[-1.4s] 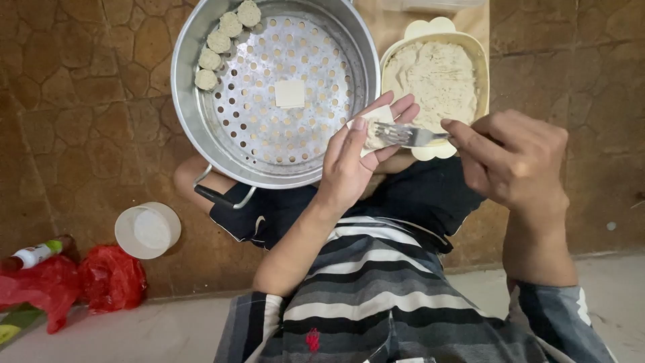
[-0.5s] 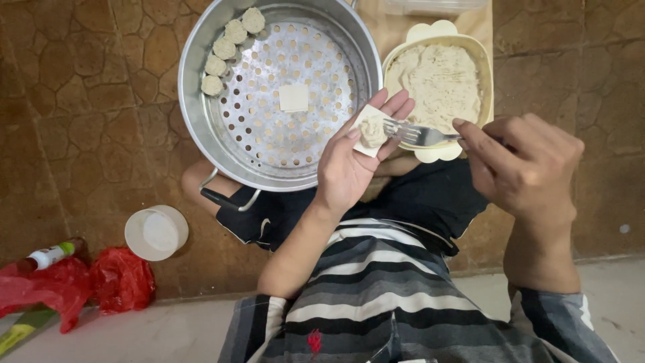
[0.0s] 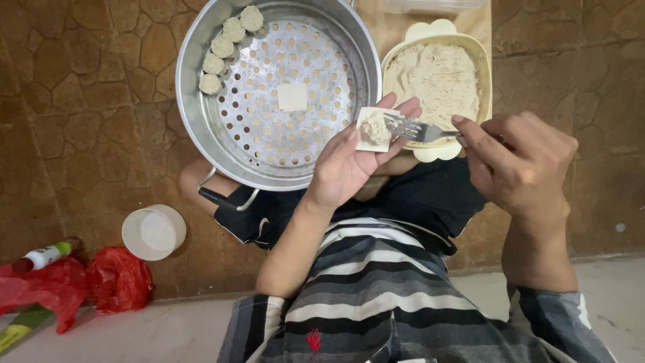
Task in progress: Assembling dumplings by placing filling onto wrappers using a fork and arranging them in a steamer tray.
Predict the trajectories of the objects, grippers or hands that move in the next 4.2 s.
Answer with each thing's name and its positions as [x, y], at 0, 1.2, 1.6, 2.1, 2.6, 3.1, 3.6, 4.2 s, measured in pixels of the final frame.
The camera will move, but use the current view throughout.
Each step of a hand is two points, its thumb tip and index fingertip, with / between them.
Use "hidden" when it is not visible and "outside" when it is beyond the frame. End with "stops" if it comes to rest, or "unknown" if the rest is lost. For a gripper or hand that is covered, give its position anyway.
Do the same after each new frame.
left hand: [362, 132]/[394, 97] [369, 129]/[400, 120] [370, 128]/[398, 118] [371, 127]/[398, 113] [365, 126]/[393, 100] [364, 124]/[390, 100] [360, 120]/[384, 96] [356, 118]/[378, 91]
right hand: [470, 121]/[459, 118] [479, 120]/[459, 122] [481, 128]/[465, 122] [480, 133]/[463, 128] [479, 137]/[467, 124] [473, 134]/[457, 122] [479, 135]/[465, 126] [484, 132]/[469, 119]

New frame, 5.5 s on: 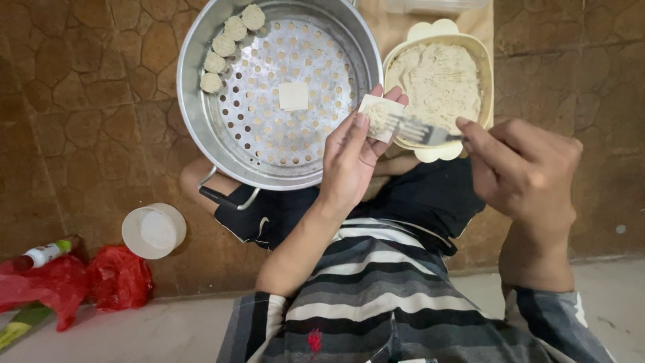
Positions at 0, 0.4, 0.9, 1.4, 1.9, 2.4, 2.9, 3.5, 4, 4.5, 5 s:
metal fork: [436, 135] [421, 135] [436, 134] [415, 147] [425, 139] stops
square dumpling wrapper with filling: [379, 118] [379, 115] [375, 129] [371, 130] [375, 134] [374, 131] [373, 134] [369, 138] [373, 143] [372, 139] [370, 131]
left hand: [365, 118]/[382, 88] [364, 118]/[380, 85] [370, 149]/[385, 99] [356, 127]/[377, 99] [362, 146]/[386, 106] [362, 137]/[382, 103] [361, 133]/[385, 105] [362, 146]/[375, 107] [371, 157]/[379, 125] [367, 150]/[387, 113] [362, 139]/[378, 103]
right hand: [476, 128]/[462, 120] [462, 135]/[446, 123] [476, 132]/[464, 124] [457, 141]/[441, 135] [465, 139]/[450, 128] [465, 141]/[452, 129] [461, 142]/[445, 129] [464, 142]/[452, 130] [465, 141]/[452, 128] stops

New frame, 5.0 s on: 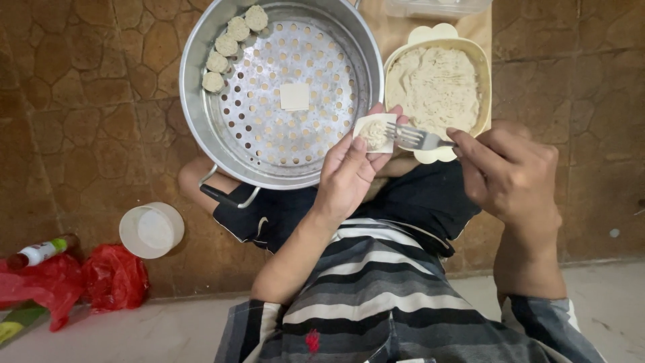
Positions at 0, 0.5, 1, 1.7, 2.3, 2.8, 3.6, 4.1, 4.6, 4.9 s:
left hand: [367, 141]/[382, 106] [369, 152]/[383, 109] [359, 141]/[376, 107] [365, 154]/[383, 111] [361, 139]/[385, 111] [357, 131]/[378, 101] [362, 133]/[381, 93] [362, 139]/[383, 105] [354, 135]/[372, 99] [361, 147]/[381, 102]
right hand: [468, 141]/[454, 132] [473, 138]/[456, 128] [473, 144]/[461, 130] [462, 147]/[448, 132] [461, 147]/[446, 133] [461, 143]/[449, 130] [465, 147]/[454, 132] [458, 143]/[442, 134] [459, 150]/[444, 135] [458, 143]/[441, 130]

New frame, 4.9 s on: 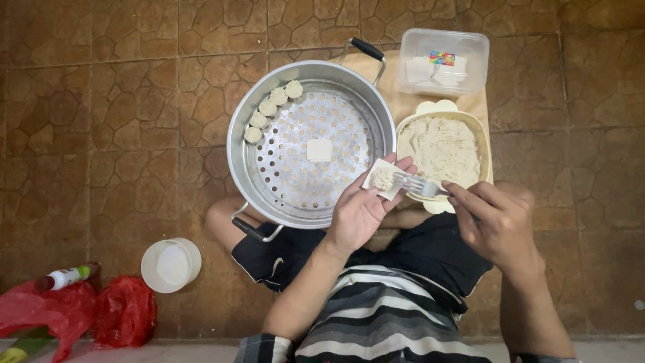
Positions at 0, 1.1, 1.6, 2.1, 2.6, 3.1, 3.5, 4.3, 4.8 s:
left hand: [376, 192]/[394, 156] [378, 183]/[396, 158] [379, 188]/[399, 161] [374, 182]/[398, 170] [383, 190]/[404, 168] [378, 183]/[406, 163] [378, 180]/[401, 159] [377, 186]/[404, 157] [372, 175]/[393, 151]

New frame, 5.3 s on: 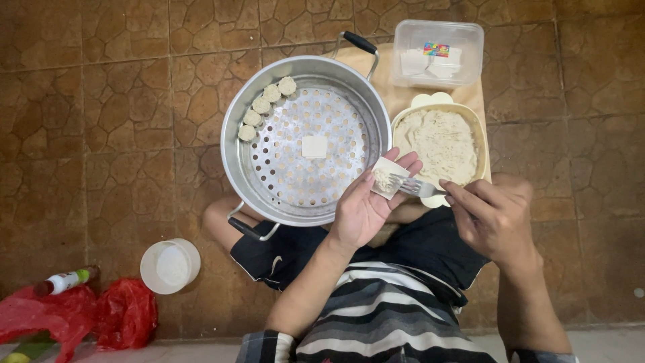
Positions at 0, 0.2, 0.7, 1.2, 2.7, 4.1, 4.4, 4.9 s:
square dumpling wrapper with filling: [387, 177] [387, 177] [383, 176] [387, 184] [380, 182] [378, 179] [379, 180] [373, 173]
left hand: [374, 177]/[398, 150] [374, 177]/[396, 149] [371, 175]/[393, 147] [377, 187]/[404, 155] [373, 190]/[393, 149] [369, 178]/[395, 152] [371, 177]/[396, 153] [364, 171]/[380, 144]

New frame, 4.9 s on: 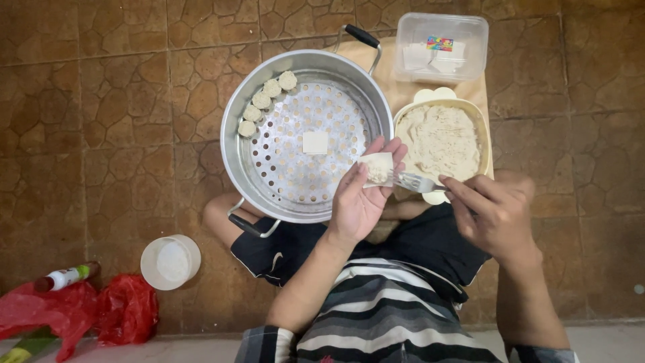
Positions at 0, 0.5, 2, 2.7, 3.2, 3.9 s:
left hand: [366, 167]/[383, 140] [369, 165]/[384, 138] [366, 171]/[388, 143] [362, 177]/[385, 143] [369, 178]/[391, 147] [371, 173]/[396, 148]

